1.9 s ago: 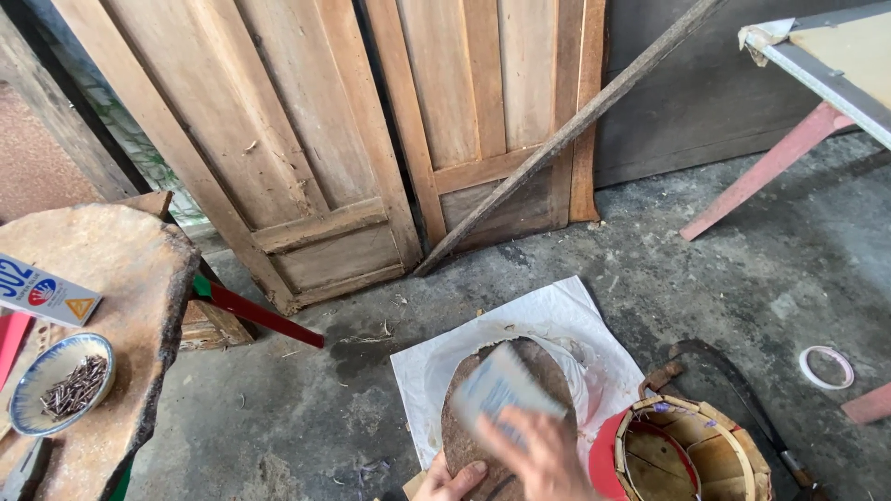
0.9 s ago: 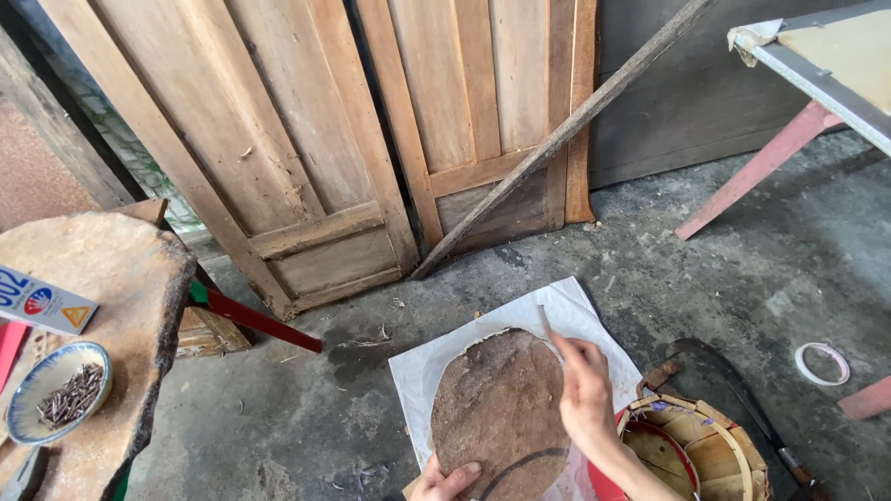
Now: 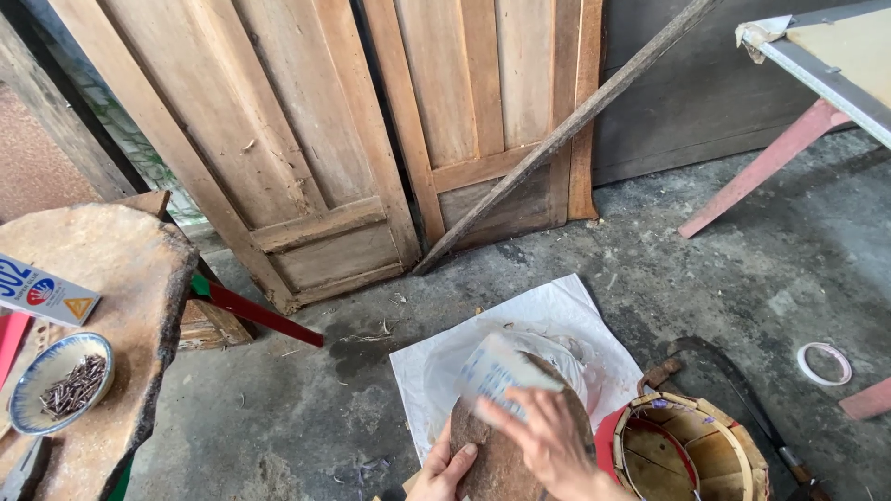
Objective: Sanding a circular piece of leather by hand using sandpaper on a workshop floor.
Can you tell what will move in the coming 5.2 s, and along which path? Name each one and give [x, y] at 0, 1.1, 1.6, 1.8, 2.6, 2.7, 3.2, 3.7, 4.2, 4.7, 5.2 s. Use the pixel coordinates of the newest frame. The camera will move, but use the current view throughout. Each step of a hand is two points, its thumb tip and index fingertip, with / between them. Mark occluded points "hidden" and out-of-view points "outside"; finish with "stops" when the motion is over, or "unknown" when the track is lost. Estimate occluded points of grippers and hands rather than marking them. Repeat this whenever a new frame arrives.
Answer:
round brown leather piece: [518, 434] [517, 451] [532, 430] [524, 429] [523, 448] [527, 444] [523, 453] [529, 444] [519, 440] [524, 450] [523, 438]
sandpaper sheet: [507, 379] [520, 371] [491, 398] [545, 325] [496, 383] [496, 390] [519, 368] [498, 399] [500, 398] [513, 381] [546, 343]
left hand: [472, 443]/[467, 407] [479, 452]/[478, 407] [483, 459]/[483, 416] [476, 456]/[474, 409] [481, 440]/[479, 406] [479, 443]/[477, 415] [479, 447]/[477, 415] [476, 447]/[469, 417] [474, 446]/[467, 404] [476, 455]/[464, 416] [480, 453]/[469, 411]
right hand: [527, 445]/[487, 400] [540, 423]/[490, 396] [510, 448]/[483, 408] [566, 375]/[543, 337] [528, 422]/[481, 400] [502, 483]/[475, 415] [530, 433]/[491, 390] [511, 480]/[485, 414] [519, 445]/[484, 415] [513, 471]/[486, 414] [570, 373]/[553, 345]

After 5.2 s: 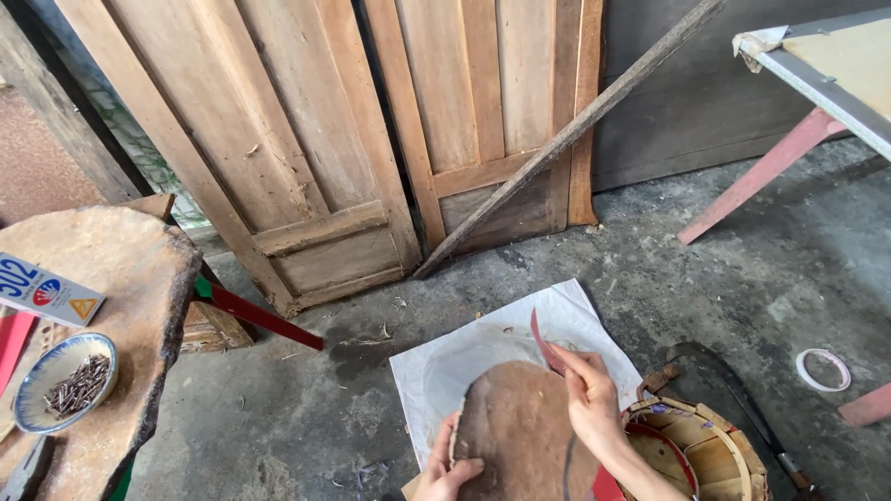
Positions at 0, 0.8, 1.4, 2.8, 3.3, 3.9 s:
round brown leather piece: [522, 440] [515, 461] [513, 447] [505, 436] [492, 436] [492, 425]
sandpaper sheet: [546, 345] [499, 396] [539, 343] [476, 396] [499, 357] [523, 331]
left hand: [479, 455]/[468, 412] [474, 448]/[471, 420] [472, 458]/[468, 414] [469, 433]/[463, 404] [460, 423]/[447, 399] [459, 426]/[451, 403]
right hand: [569, 375]/[552, 347] [521, 426]/[487, 412] [571, 387]/[545, 351] [502, 417]/[469, 403] [531, 393]/[500, 365] [561, 373]/[531, 340]

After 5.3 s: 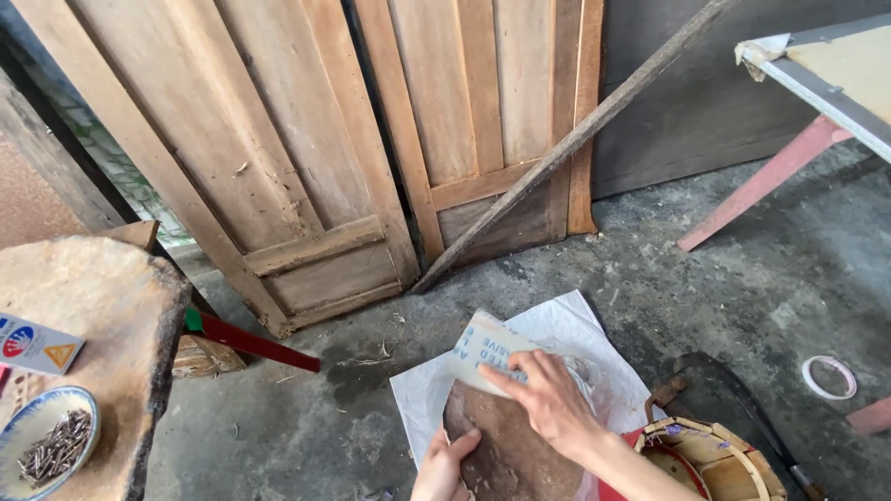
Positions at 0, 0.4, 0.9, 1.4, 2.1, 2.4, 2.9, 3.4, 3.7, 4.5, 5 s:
round brown leather piece: [498, 440] [491, 416] [509, 422] [503, 425] [508, 424] [496, 398] [516, 416] [505, 418] [497, 405] [431, 368] [429, 378]
sandpaper sheet: [490, 356] [512, 324] [481, 373] [505, 330] [499, 330] [577, 335] [576, 326] [515, 343] [532, 325] [563, 364] [582, 321]
left hand: [479, 430]/[472, 399] [450, 406]/[454, 387] [471, 424]/[470, 390] [465, 433]/[463, 391] [477, 433]/[473, 394] [445, 406]/[453, 389] [475, 422]/[470, 406] [474, 425]/[469, 407] [461, 421]/[455, 401] [439, 442]/[443, 382] [422, 412]/[405, 376]
right hand: [532, 395]/[478, 373] [509, 358]/[509, 355] [516, 392]/[476, 389] [532, 383]/[511, 349] [516, 358]/[500, 361] [587, 349]/[595, 333] [584, 344]/[597, 326] [553, 405]/[507, 360] [567, 384]/[538, 334] [580, 373]/[583, 342] [611, 377]/[586, 331]

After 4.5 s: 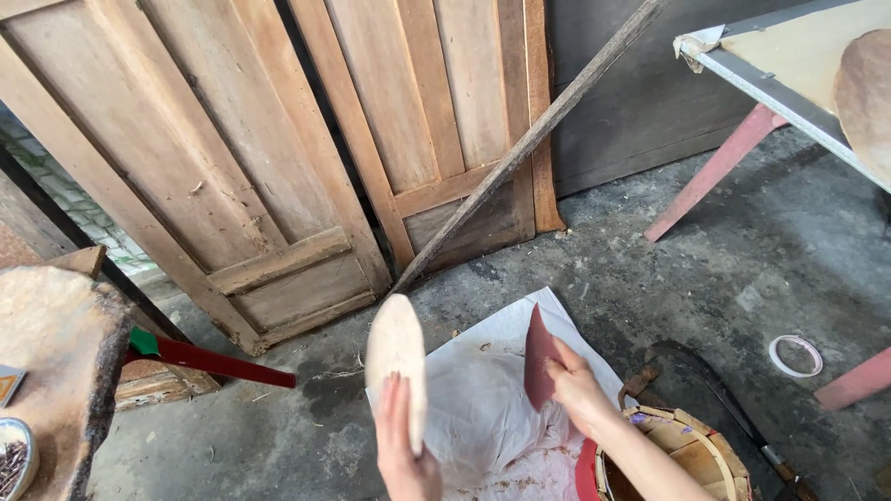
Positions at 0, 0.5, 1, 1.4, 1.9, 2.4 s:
round brown leather piece: [397, 373] [396, 383] [440, 407] [428, 413] stops
sandpaper sheet: [539, 358] [553, 314] [637, 348] [637, 361] stops
left hand: [411, 447]/[407, 386] [391, 418]/[372, 384] [404, 427]/[403, 418] [392, 430]/[394, 428] stops
right hand: [549, 366]/[552, 335] [579, 366]/[553, 323] [638, 382]/[636, 331] [679, 458]/[663, 383] [683, 450]/[666, 402] [694, 426]/[664, 413]

